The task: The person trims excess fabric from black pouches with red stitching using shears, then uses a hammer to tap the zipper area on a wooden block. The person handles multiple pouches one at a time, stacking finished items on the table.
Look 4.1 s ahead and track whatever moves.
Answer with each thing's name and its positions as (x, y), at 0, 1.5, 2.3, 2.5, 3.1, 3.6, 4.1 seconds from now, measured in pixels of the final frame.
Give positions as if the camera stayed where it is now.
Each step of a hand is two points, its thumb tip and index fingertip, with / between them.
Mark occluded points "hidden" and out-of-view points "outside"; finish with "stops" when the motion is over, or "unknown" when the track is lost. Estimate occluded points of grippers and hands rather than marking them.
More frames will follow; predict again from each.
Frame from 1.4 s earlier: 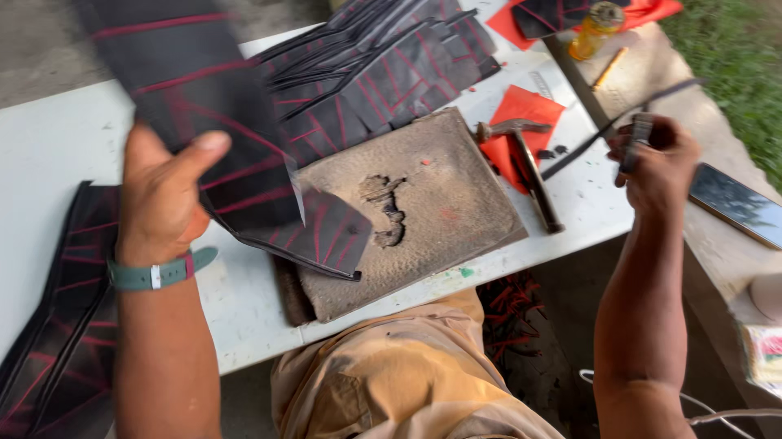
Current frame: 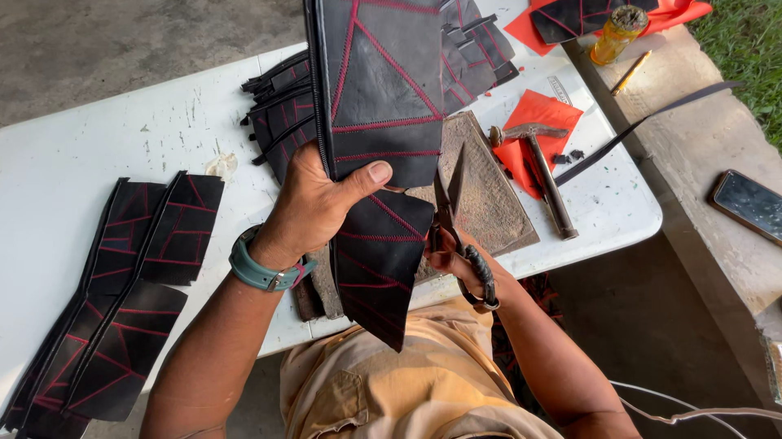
large metal shears with wrapped handles: (447, 222) (448, 225) (456, 245) (464, 249) (470, 252) (462, 248) (463, 247)
black zippered pouch panel with red triangular stitching: (381, 152) (391, 169) (393, 185) (397, 185) (387, 189) (394, 187) (398, 184)
left hand: (389, 169)/(395, 151) (401, 185)/(400, 167) (406, 192)/(377, 168) (405, 191)/(353, 170) (400, 187)/(420, 157) (408, 197)/(399, 177) (408, 201)/(390, 169)
right hand: (430, 263)/(418, 239) (425, 253)/(414, 217) (465, 285)/(455, 261) (472, 296)/(457, 271) (476, 294)/(451, 263) (470, 293)/(454, 264) (470, 289)/(474, 271)

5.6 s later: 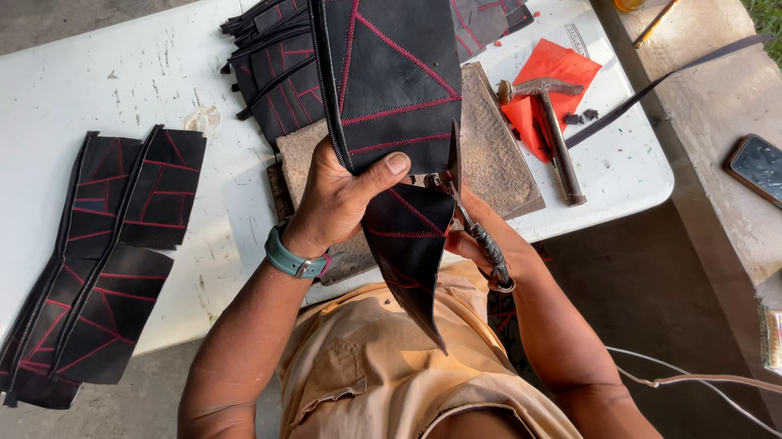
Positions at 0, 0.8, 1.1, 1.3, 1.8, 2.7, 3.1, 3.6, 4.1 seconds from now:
large metal shears with wrapped handles: (457, 195) (476, 190) (466, 188) (465, 182) (541, 129) (449, 201) (441, 196) (435, 198) (442, 200)
black zippered pouch panel with red triangular stitching: (397, 146) (387, 128) (366, 158) (358, 171) (363, 216) (342, 110) (348, 112) (343, 113) (341, 97)
left hand: (400, 162)/(410, 142) (380, 147)/(371, 108) (385, 199)/(378, 158) (394, 211)/(383, 171) (333, 223)/(354, 179) (398, 145)/(396, 121) (418, 139)/(415, 131) (415, 136)/(409, 124) (411, 135)/(417, 137)
right hand: (441, 240)/(432, 176) (442, 228)/(424, 192) (444, 236)/(426, 177) (445, 240)/(426, 180) (485, 195)/(469, 182) (435, 240)/(427, 224) (422, 229)/(410, 207) (415, 225)/(418, 211) (426, 239)/(425, 230)

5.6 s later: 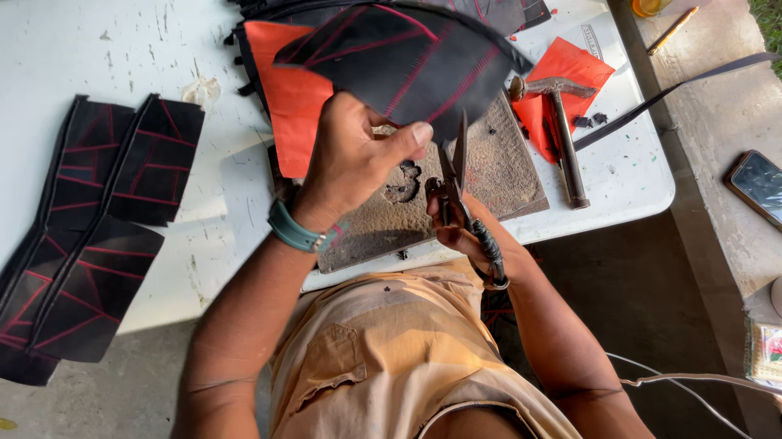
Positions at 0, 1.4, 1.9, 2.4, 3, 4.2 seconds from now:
large metal shears with wrapped handles: (455, 195) (450, 188) (475, 163) (478, 139) (501, 137) (633, 129)
black zippered pouch panel with red triangular stitching: (379, 76) (401, 87) (400, 199) (420, 228) (402, 213) (139, 229)
left hand: (426, 130)/(420, 120) (415, 165)/(385, 124) (442, 137)/(422, 51) (427, 168)/(425, 133) (412, 161)/(399, 134) (371, 48)/(348, 8)
right hand: (440, 236)/(440, 220) (430, 217)/(433, 218) (443, 218)/(431, 193) (421, 191)/(405, 170) (466, 190)/(442, 166) (592, 138)/(602, 143)

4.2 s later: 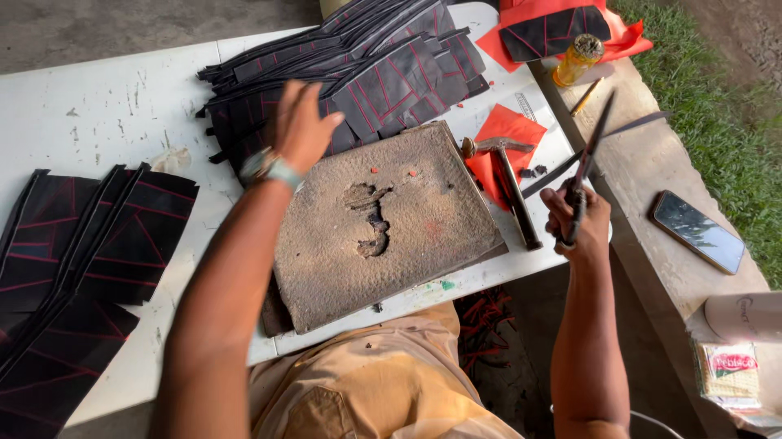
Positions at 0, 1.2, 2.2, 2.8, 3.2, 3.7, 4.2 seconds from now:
large metal shears with wrapped handles: (578, 183) (460, 172) (473, 147) (472, 153) (467, 159) (457, 164) (460, 168)
black zippered pouch panel with red ladder-like stitching: (342, 110) (310, 95) (399, 165) (406, 170) (404, 171) (398, 171) (406, 169)
left hand: (338, 119)/(314, 86) (306, 199)/(295, 208) (371, 208)/(359, 166) (384, 213)/(352, 149) (388, 222)/(369, 165) (384, 216)/(368, 170) (388, 220)/(373, 173)
right hand: (544, 192)/(553, 196) (455, 189)/(421, 211) (433, 194)/(430, 168) (424, 198)/(435, 166) (423, 197)/(433, 166) (413, 203)/(421, 185) (413, 211)/(420, 170)

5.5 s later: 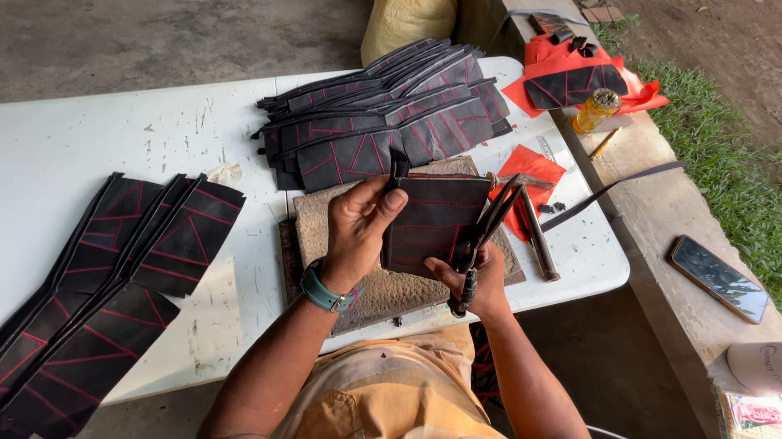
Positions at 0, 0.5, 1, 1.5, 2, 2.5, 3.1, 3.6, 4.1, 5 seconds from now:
large metal shears with wrapped handles: (472, 244) (483, 268) (504, 271) (498, 253) (509, 238) (506, 237) (496, 234) (481, 234) (450, 272) (449, 272)
black zippered pouch panel with red ladder-like stitching: (434, 223) (404, 265) (432, 267) (416, 265) (428, 261) (451, 210) (395, 176) (416, 180) (428, 192) (431, 195)
left hand: (403, 198)/(410, 190) (447, 226)/(453, 202) (482, 234)/(488, 212) (432, 228)/(422, 207) (394, 289)/(381, 255) (407, 233)/(383, 223) (376, 193)/(371, 169) (425, 229)/(441, 214) (422, 212)/(431, 198) (424, 214)/(437, 198)
right hand: (429, 263)/(442, 243) (466, 292)/(477, 284) (485, 287)/(491, 294) (459, 267)/(470, 268) (470, 244)/(483, 242) (478, 252)/(473, 250) (480, 250)/(471, 252) (462, 255)/(444, 269) (430, 296)/(426, 277) (430, 304)/(434, 296)

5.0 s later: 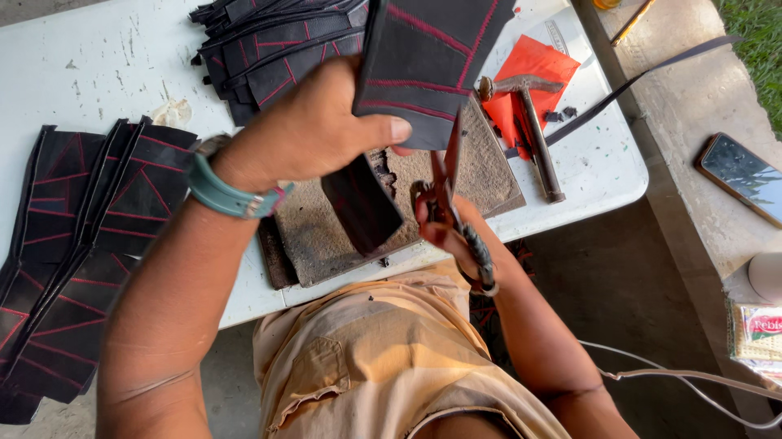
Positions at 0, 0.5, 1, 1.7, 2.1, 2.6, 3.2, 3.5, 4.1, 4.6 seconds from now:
large metal shears with wrapped handles: (445, 198) (458, 218) (457, 208) (466, 206) (476, 194) (463, 201) (461, 204) (462, 204) (432, 210) (440, 190)
black zippered pouch panel with red ladder-like stitching: (413, 104) (447, 120) (452, 112) (458, 112) (415, 98) (404, 118) (401, 126) (399, 131) (368, 118) (335, 147)
left hand: (405, 130)/(422, 107) (417, 146)/(406, 110) (424, 144)/(426, 109) (436, 136)/(420, 96) (426, 96)/(433, 62) (414, 142)/(423, 108) (409, 156)/(417, 117) (409, 158)/(418, 119) (358, 149)/(347, 115) (370, 187)/(356, 150)
right hand: (424, 235)/(430, 226) (458, 258)/(452, 236) (452, 250)/(443, 222) (460, 240)/(474, 230) (459, 224)/(452, 203) (441, 233)/(431, 195) (448, 238)/(429, 192) (445, 237)/(434, 203) (409, 250)/(397, 219) (403, 248)/(393, 202)

